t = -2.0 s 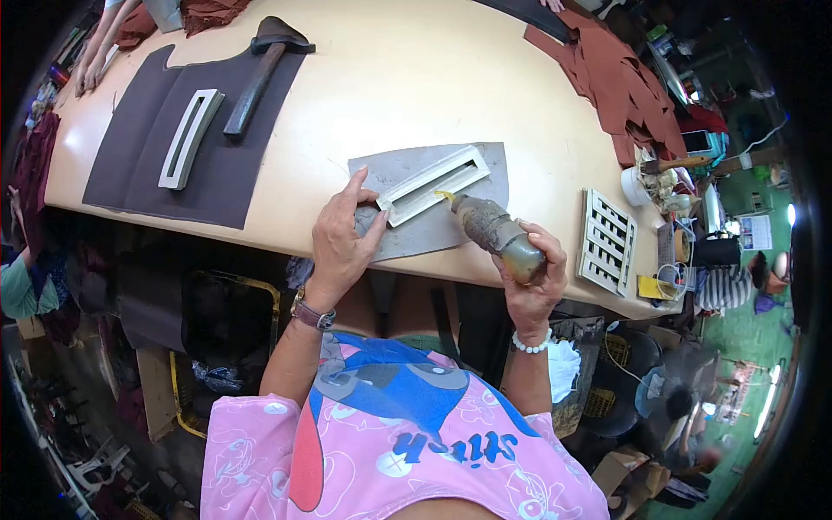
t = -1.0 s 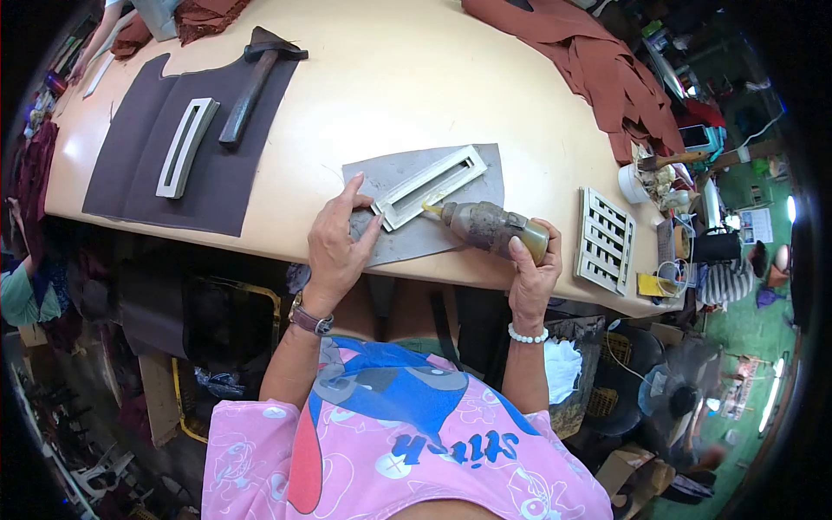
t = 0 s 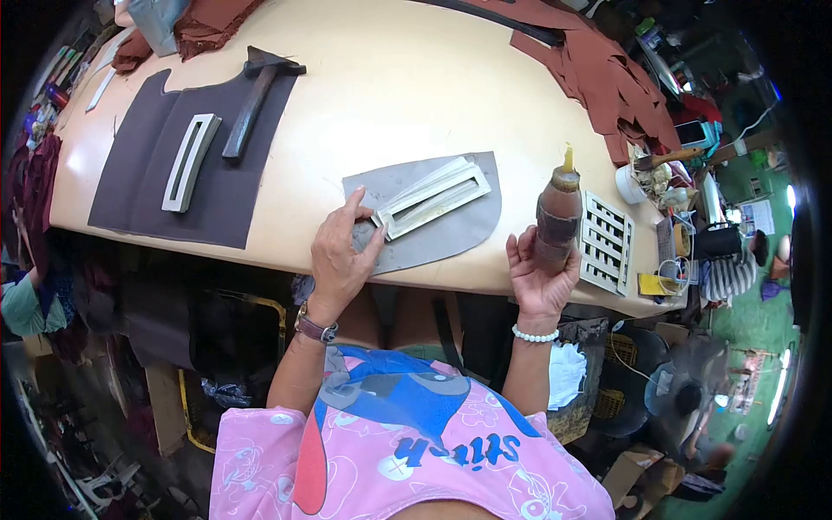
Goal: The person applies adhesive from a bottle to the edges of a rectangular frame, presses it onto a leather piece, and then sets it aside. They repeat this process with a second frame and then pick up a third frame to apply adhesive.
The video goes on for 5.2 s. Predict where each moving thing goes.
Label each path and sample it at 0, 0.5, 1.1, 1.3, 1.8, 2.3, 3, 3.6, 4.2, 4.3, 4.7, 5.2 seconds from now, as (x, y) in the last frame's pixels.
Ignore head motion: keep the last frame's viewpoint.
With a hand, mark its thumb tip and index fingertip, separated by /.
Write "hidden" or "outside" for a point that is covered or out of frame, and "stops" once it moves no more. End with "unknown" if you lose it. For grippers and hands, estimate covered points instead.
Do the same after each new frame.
glue bottle with yellow nozzle: (559, 214) (527, 129) (512, 139) stops
cream slotted rectangular frame: (434, 203) (438, 203) (433, 201) (436, 202) (439, 204) (441, 206) (434, 203) (610, 211) (611, 248) (609, 247) (621, 253) (621, 247)
left hand: (376, 231)/(361, 188) (377, 230)/(363, 189) (380, 231)/(365, 190) (381, 232)/(365, 190) (378, 231)/(363, 191) (378, 232)/(363, 192) (379, 233)/(366, 192) (377, 232)/(367, 194) (375, 229)/(366, 194) (374, 230)/(365, 194) (375, 228)/(365, 196) (391, 242)/(367, 190)
right hand: (571, 242)/(548, 222) (543, 142)/(548, 132) (489, 178)/(485, 176) (491, 181)/(490, 173) (495, 179)/(491, 174) (499, 171)/(491, 168) (488, 176)/(485, 180) (626, 263)/(628, 252) (612, 286)/(615, 278) (611, 287)/(614, 280) (621, 288)/(624, 286) (531, 166)/(543, 151)

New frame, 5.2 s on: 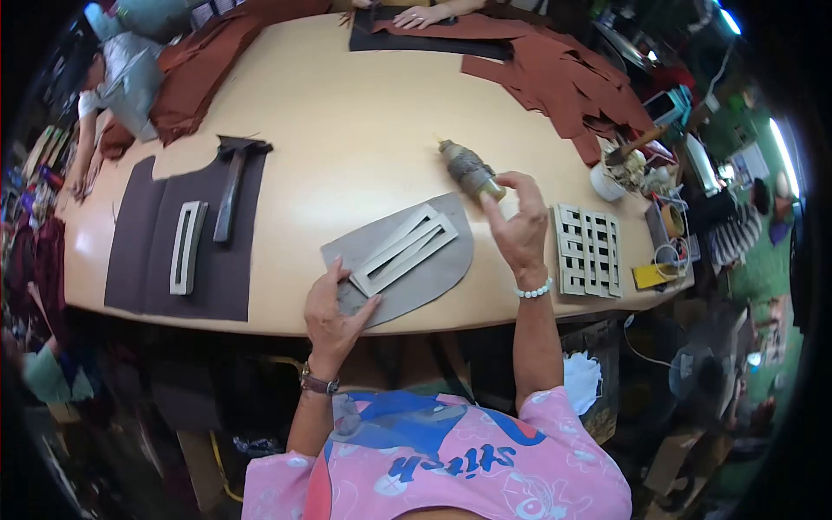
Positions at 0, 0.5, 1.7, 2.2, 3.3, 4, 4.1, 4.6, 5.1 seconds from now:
cream slotted rectangular frame: (408, 255) (390, 260) (393, 252) (401, 251) (401, 260) (394, 257) stops
left hand: (371, 298)/(339, 257) (370, 296)/(339, 257) (371, 296)/(340, 255) (372, 296)/(340, 257) (371, 295)/(342, 258) (371, 295)/(347, 260) (371, 295)/(347, 261) (370, 295)/(349, 260) (395, 285)/(353, 226)
right hand: (485, 201)/(495, 183) (449, 229)/(404, 209) (454, 213)/(444, 188) (453, 213)/(443, 188) (451, 211)/(451, 186) (480, 211)/(468, 176) (478, 212)/(467, 177) (482, 210)/(470, 177) (509, 258)/(426, 189)

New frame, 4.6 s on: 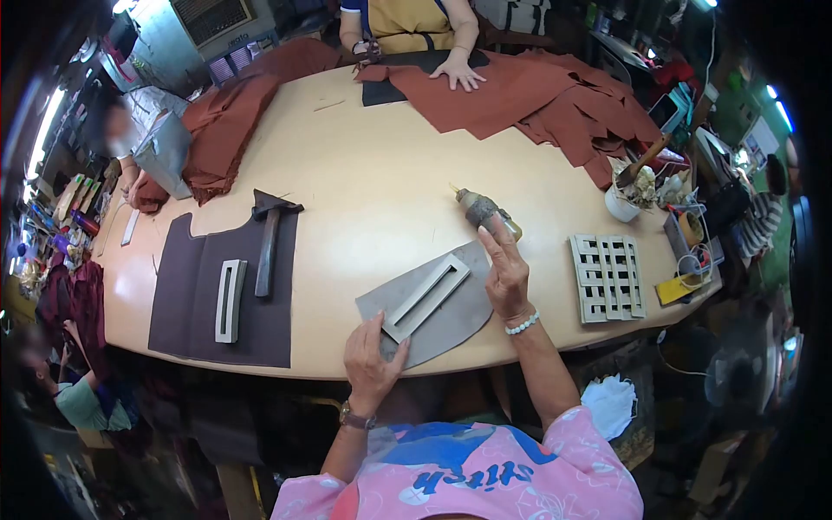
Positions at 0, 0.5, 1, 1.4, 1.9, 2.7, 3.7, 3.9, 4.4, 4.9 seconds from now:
glue bottle with yellow nozzle: (486, 214) (486, 214) (486, 214) (486, 214) (489, 219) (547, 243) (511, 262) (506, 262) (506, 262) (505, 244)
left hand: (401, 340)/(380, 311) (420, 333)/(379, 283) (431, 362)/(426, 320) (390, 346)/(362, 311) (394, 342)/(370, 315) stops
right hand: (498, 254)/(482, 226) (509, 305)/(437, 250) (510, 321)/(435, 303) (486, 248)/(508, 219) (487, 240)/(515, 217) (572, 258)/(565, 243) (523, 265)/(537, 252) (516, 265)/(531, 251) (516, 263)/(530, 252) (501, 251)/(530, 221)

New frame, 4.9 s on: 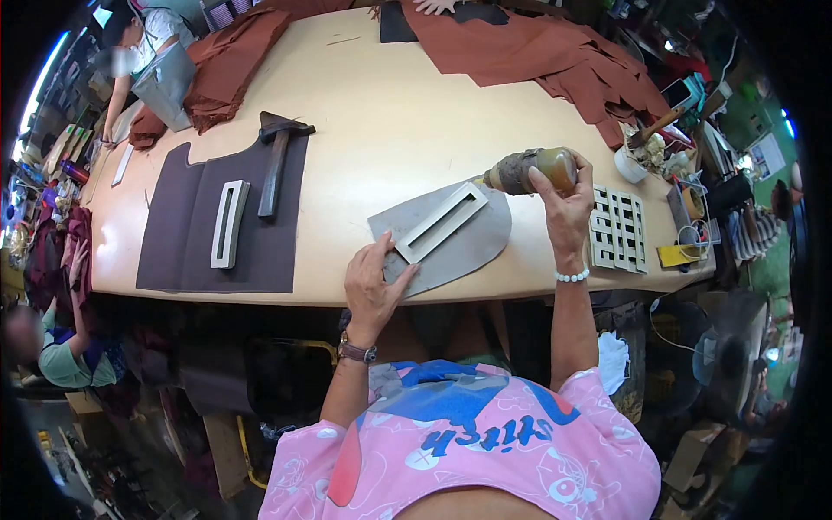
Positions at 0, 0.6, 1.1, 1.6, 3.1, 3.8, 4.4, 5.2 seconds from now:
glue bottle with yellow nozzle: (530, 172) (524, 182) (522, 185) (490, 216) (527, 223) (469, 265) (523, 189) (528, 192)
right hand: (531, 172)/(557, 151) (531, 179)/(551, 166) (535, 180)/(549, 173) (501, 210)/(518, 199) (544, 221)/(556, 214) (497, 256)/(500, 243) (534, 201)/(549, 196) (489, 194)/(491, 191)

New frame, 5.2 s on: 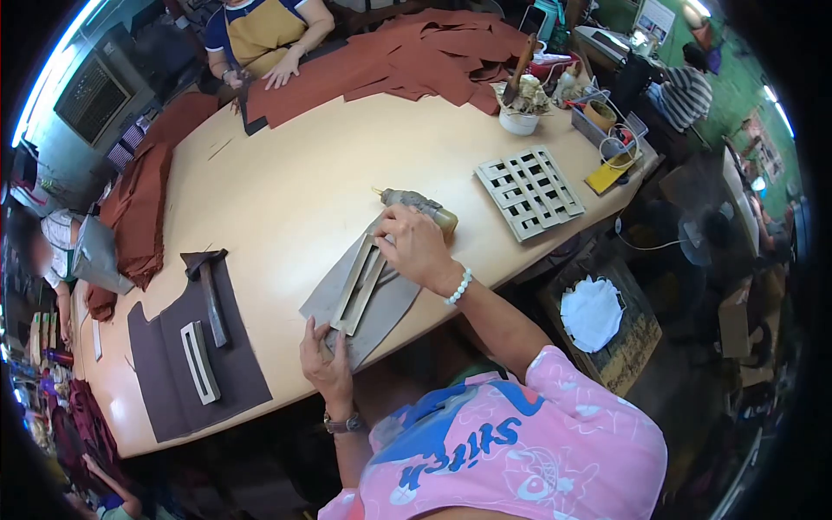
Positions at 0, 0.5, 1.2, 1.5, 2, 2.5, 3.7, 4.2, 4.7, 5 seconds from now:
cream slotted rectangular frame: (363, 279) (409, 199) (510, 197) stops
right hand: (379, 241)/(381, 236) (464, 198)/(463, 189) (526, 222)/(534, 208) (526, 222)/(540, 204) (529, 237)/(552, 214) (524, 245)/(550, 219) (511, 244)/(536, 214) stops

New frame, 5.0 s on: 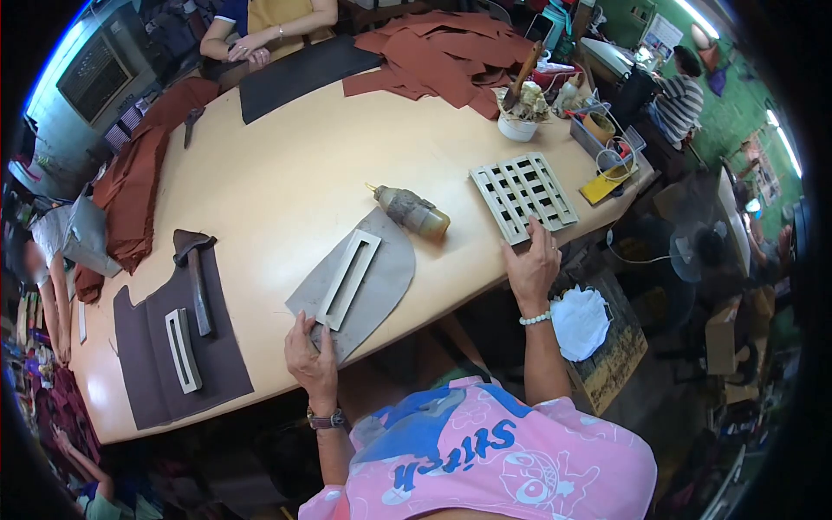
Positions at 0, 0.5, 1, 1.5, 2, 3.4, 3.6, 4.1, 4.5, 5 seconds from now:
left hand: (323, 330)/(301, 311) (322, 330)/(300, 311) (323, 329)/(301, 311) (322, 328)/(298, 310) (438, 263)/(421, 218) (356, 314)/(325, 288) (339, 327)/(300, 304) stops
right hand: (506, 244)/(531, 218) (506, 247)/(519, 241) (517, 235)/(529, 242) (522, 224)/(525, 222) (530, 236)/(539, 213) (436, 230)/(464, 191) (419, 230)/(440, 199) (450, 209)/(443, 203) (420, 218)/(433, 199) (413, 219)/(427, 202)

